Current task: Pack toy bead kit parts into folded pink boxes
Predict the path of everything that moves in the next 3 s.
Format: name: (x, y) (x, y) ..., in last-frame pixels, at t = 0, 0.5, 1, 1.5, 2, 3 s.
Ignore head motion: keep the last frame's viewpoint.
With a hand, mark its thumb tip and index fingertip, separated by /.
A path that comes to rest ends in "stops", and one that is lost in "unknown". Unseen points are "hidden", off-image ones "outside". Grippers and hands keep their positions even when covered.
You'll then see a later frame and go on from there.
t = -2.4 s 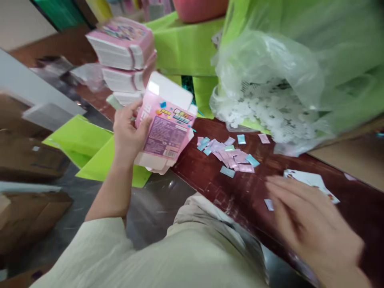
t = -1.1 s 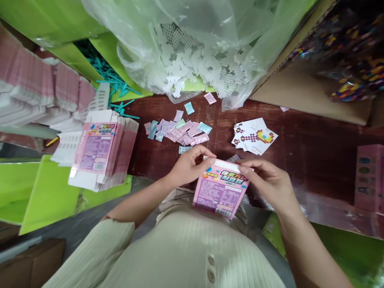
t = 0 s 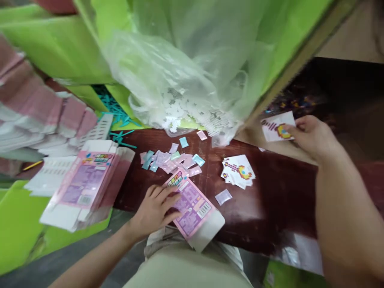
pink bead kit box: (192, 210) (181, 209) (168, 220) (150, 203) (144, 199) (185, 204)
white pattern card: (278, 127) (200, 127) (208, 128) (174, 145) (131, 128) (236, 168)
left hand: (178, 211)/(181, 194) (195, 210)/(198, 191) (175, 225)/(170, 191) (142, 200)/(144, 184) (128, 197)/(140, 185) (175, 206)/(170, 190)
right hand: (279, 120)/(284, 127) (202, 123)/(207, 118) (210, 118)/(213, 117) (174, 145)/(180, 142) (127, 124)/(131, 122) (240, 163)/(250, 161)

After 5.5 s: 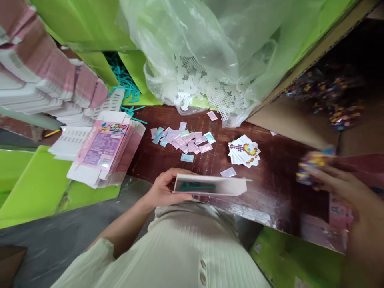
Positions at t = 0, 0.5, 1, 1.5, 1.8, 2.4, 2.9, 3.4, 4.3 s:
pink bead kit box: (209, 186) (193, 176) (186, 170) (203, 183) (210, 194) (215, 198) (218, 188) (221, 186) (226, 194)
bag of colorful beads: hidden (245, 139) (232, 144) (214, 152) (239, 172) (240, 180) (237, 172) (239, 179) hidden
white plastic pegboard: hidden hidden hidden (204, 141) (222, 157) hidden hidden hidden hidden
left hand: (191, 202)/(189, 177) (183, 182)/(180, 172) (175, 178)/(173, 164) (198, 176)/(193, 166) (208, 185)/(204, 172) (216, 197)/(211, 180) (214, 194)/(208, 169) (216, 196)/(210, 170) (215, 196)/(205, 162)

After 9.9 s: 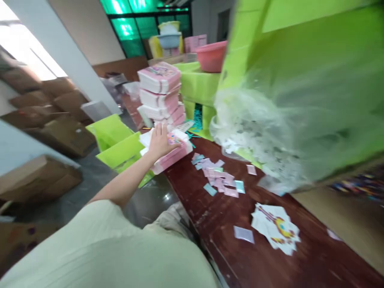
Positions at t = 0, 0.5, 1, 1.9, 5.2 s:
pink bead kit box: (168, 146) (166, 145) (161, 131) (212, 225) (222, 205)
left hand: (182, 145)/(170, 127) (172, 144)/(164, 133) (159, 132)/(156, 117) (206, 212)/(221, 194) (213, 112)/(211, 110)

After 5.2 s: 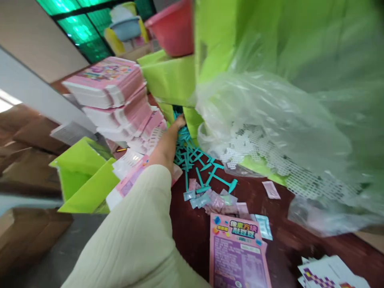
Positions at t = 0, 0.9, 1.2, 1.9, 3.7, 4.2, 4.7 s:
pink bead kit box: (238, 254) (238, 254) (244, 259) (195, 264) (216, 227) (217, 231) (218, 235)
white pattern card: (330, 276) (349, 275) (356, 274) (231, 188) hidden hidden hidden
bunch of teal plastic tools: (193, 156) (207, 170) (192, 157) stops
left hand: (196, 113)/(194, 110) (202, 180)/(213, 164) (229, 287)/outside outside/(211, 236) (224, 219)/(216, 204) unknown

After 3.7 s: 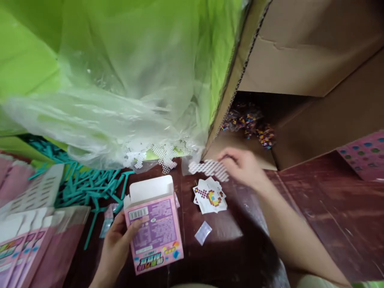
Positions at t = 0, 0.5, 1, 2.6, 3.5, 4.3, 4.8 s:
pink bead kit box: (154, 227) (157, 229) (159, 232) (160, 238) (197, 275) (191, 263) (193, 268)
bag of colorful beads: hidden hidden hidden (264, 183) (226, 259) hidden hidden
white plastic pegboard: (211, 169) (228, 153) (238, 144) hidden (208, 248) hidden hidden
heap of bead bags: (247, 126) (243, 141) (240, 153) (243, 170) stops

